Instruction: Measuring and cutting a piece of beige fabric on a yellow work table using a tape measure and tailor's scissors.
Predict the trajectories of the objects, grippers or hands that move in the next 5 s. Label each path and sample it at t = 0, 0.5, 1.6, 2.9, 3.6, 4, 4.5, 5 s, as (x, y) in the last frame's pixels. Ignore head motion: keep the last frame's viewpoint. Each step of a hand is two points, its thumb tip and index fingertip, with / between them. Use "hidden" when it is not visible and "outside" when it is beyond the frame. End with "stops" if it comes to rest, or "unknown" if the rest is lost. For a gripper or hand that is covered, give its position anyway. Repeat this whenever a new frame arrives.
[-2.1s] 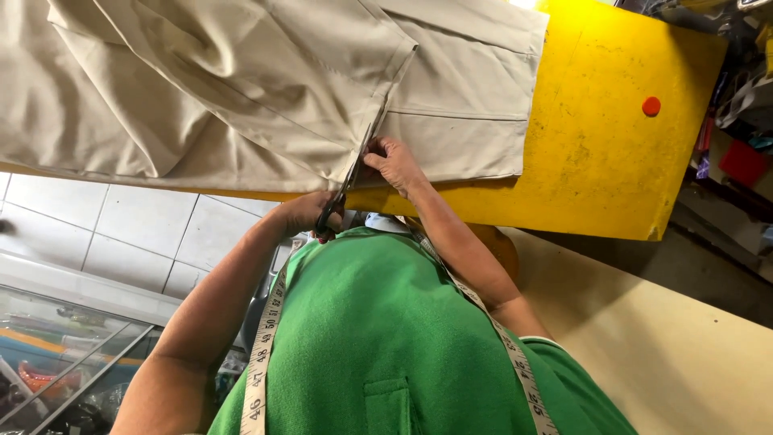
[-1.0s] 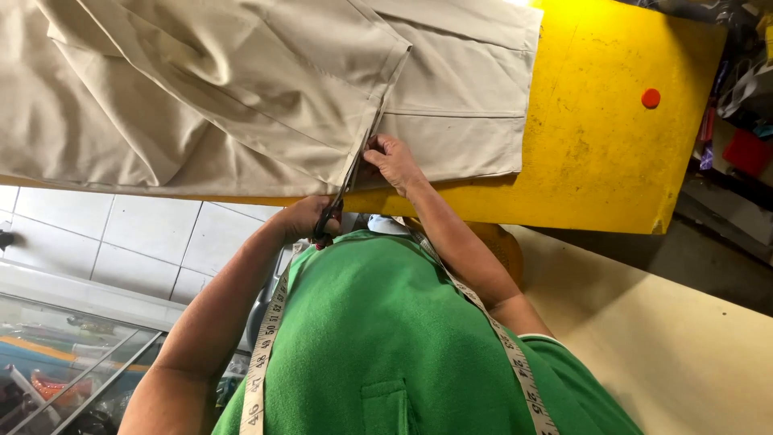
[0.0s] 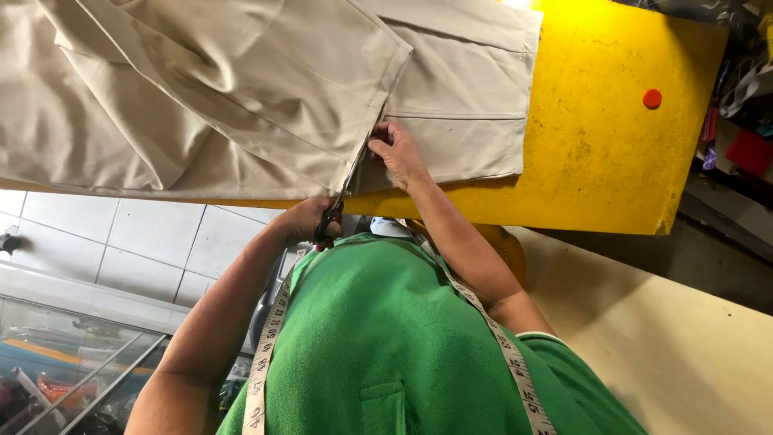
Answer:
black-handled tailor's scissors: (343, 190) (341, 193) (347, 184) (349, 174) (346, 175) (347, 171) (348, 169) (340, 162)
beige fabric trousers: (256, 95) (256, 97) (261, 89) (260, 86) (258, 85) (259, 85) (258, 82) (244, 81)
left hand: (344, 236)/(341, 227) (345, 237)/(339, 227) (347, 228)/(341, 223) (350, 218)/(342, 213) (346, 218)/(342, 212) (346, 215)/(343, 208) (347, 212)/(341, 204) (331, 206)/(331, 196)
right hand: (367, 144)/(368, 132) (367, 144)/(369, 122) (370, 147)/(374, 107) (368, 148)/(374, 109) (375, 120)/(376, 118) (370, 122)/(369, 119) (374, 124)/(373, 121) (373, 111)/(375, 111)

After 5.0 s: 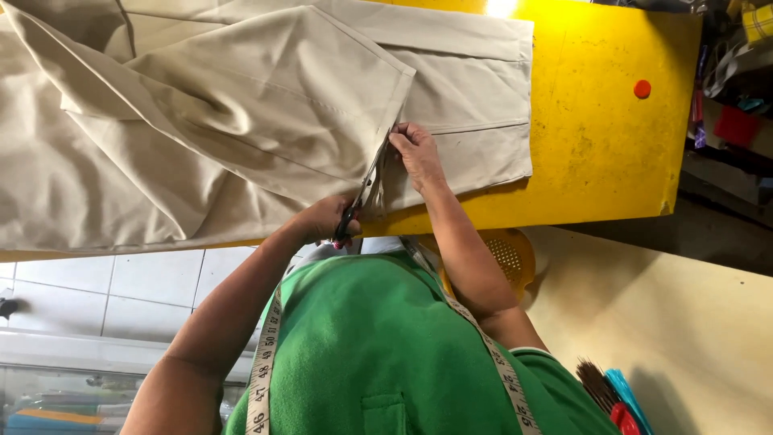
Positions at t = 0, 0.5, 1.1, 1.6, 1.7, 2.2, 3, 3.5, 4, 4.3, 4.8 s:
black-handled tailor's scissors: (364, 190) (371, 181) (369, 183) (371, 179) (371, 182) (374, 176) (368, 181) (368, 175) (371, 168) stops
left hand: (360, 234)/(358, 224) (376, 223)/(370, 210) (371, 228)/(369, 214) (372, 228)/(370, 214) (373, 226)/(370, 212) (376, 226)/(369, 214) (375, 220)/(369, 211) (371, 219)/(364, 210) (374, 217)/(364, 206) (372, 219)/(362, 208) (375, 213)/(367, 204)
right hand: (388, 135)/(389, 136) (388, 142)/(389, 139) (387, 144)/(386, 138) (383, 147)/(384, 140) (383, 147)/(383, 141) (387, 142)/(388, 138) (392, 128)/(394, 119) (394, 124)/(396, 110) (395, 129)/(395, 106) stops

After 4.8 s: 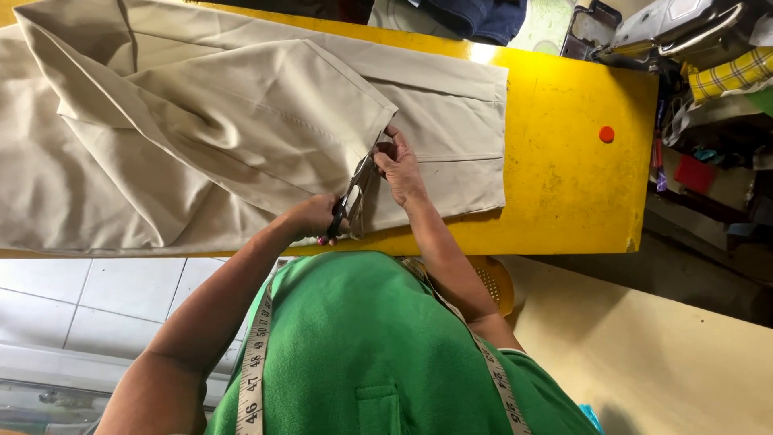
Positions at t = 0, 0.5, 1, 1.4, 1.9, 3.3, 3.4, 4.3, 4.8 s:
black-handled tailor's scissors: (350, 188) (348, 189) (347, 190) (349, 186) (350, 184) (338, 190) (335, 193) (327, 212) (325, 213)
left hand: (352, 233)/(346, 223) (353, 232)/(341, 222) (351, 234)/(338, 224) (354, 229)/(341, 218) (352, 226)/(342, 216) (333, 233)/(328, 222) (325, 236)/(320, 225) (320, 254)/(313, 238) (313, 255)/(304, 244)
right hand: (372, 158)/(378, 127) (372, 160)/(382, 125) (373, 165)/(382, 126) (374, 169)/(382, 130) (371, 172)/(381, 134) (374, 153)/(374, 143) (378, 147)/(377, 145) (359, 193)/(359, 189) (360, 194)/(360, 189)

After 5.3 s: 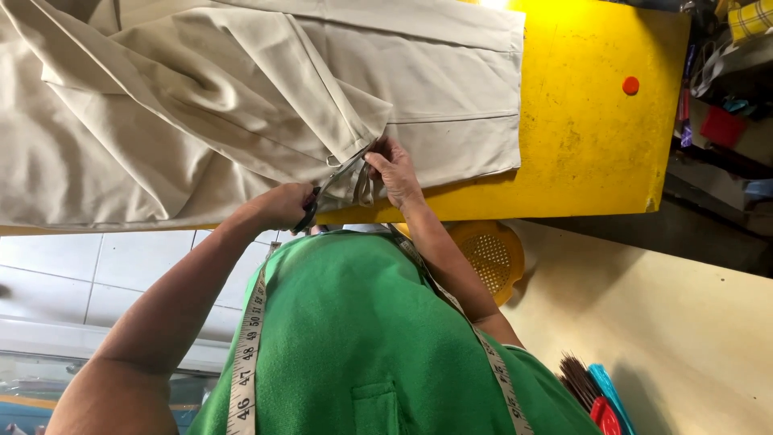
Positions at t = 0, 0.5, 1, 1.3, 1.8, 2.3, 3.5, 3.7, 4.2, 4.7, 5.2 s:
black-handled tailor's scissors: (327, 185) (321, 189) (322, 186) (322, 191) (323, 192) (315, 198) (320, 201) (316, 204) (308, 210) stops
left hand: (312, 225)/(309, 217) (309, 232)/(300, 221) (312, 229)/(304, 217) (313, 235)/(303, 225) (323, 235)/(306, 224) (310, 237)/(296, 228) (319, 243)/(303, 233) (314, 247)/(299, 237) (293, 249)/(287, 242) (288, 247)/(287, 241) (307, 250)/(289, 235)
right hand: (364, 154)/(368, 145) (365, 152)/(368, 137) (356, 155)/(366, 126) (360, 159)/(369, 126) (353, 165)/(363, 132) (355, 157)/(361, 132) (345, 172)/(356, 138) (343, 179)/(352, 144) (350, 168)/(354, 152) (349, 168)/(354, 150) (339, 177)/(348, 144)

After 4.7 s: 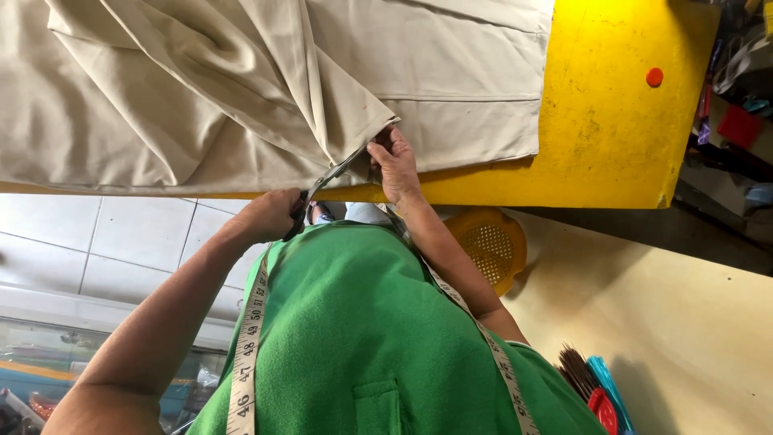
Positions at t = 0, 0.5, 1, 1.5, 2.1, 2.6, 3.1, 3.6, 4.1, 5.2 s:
black-handled tailor's scissors: (316, 186) (320, 182) (332, 180) (330, 180) (334, 180) (336, 178) (334, 110) (331, 94) (133, 85) (279, 123)
beige fabric trousers: (263, 83) (266, 84) (271, 81) (273, 79) (279, 77) (281, 77) (274, 73) (255, 63) (220, 63) (261, 66)
thin beige fabric strip: hidden hidden hidden hidden hidden hidden (456, 141) (455, 119) outside hidden
left hand: (298, 223)/(296, 217) (316, 227)/(297, 211) (328, 225)/(312, 212) (321, 219)/(312, 209) (324, 222)/(323, 212) (324, 222)/(325, 211) (316, 148)/(307, 129) (317, 113)/(312, 103) (163, 116)/(143, 117) (284, 151)/(270, 133)
right hand: (365, 144)/(370, 126) (356, 152)/(367, 117) (362, 153)/(376, 119) (361, 152)/(374, 120) (363, 154)/(375, 125) (359, 159)/(371, 122) (514, 139)/(519, 133) (438, 152)/(438, 130) outside (506, 113)/(536, 81)

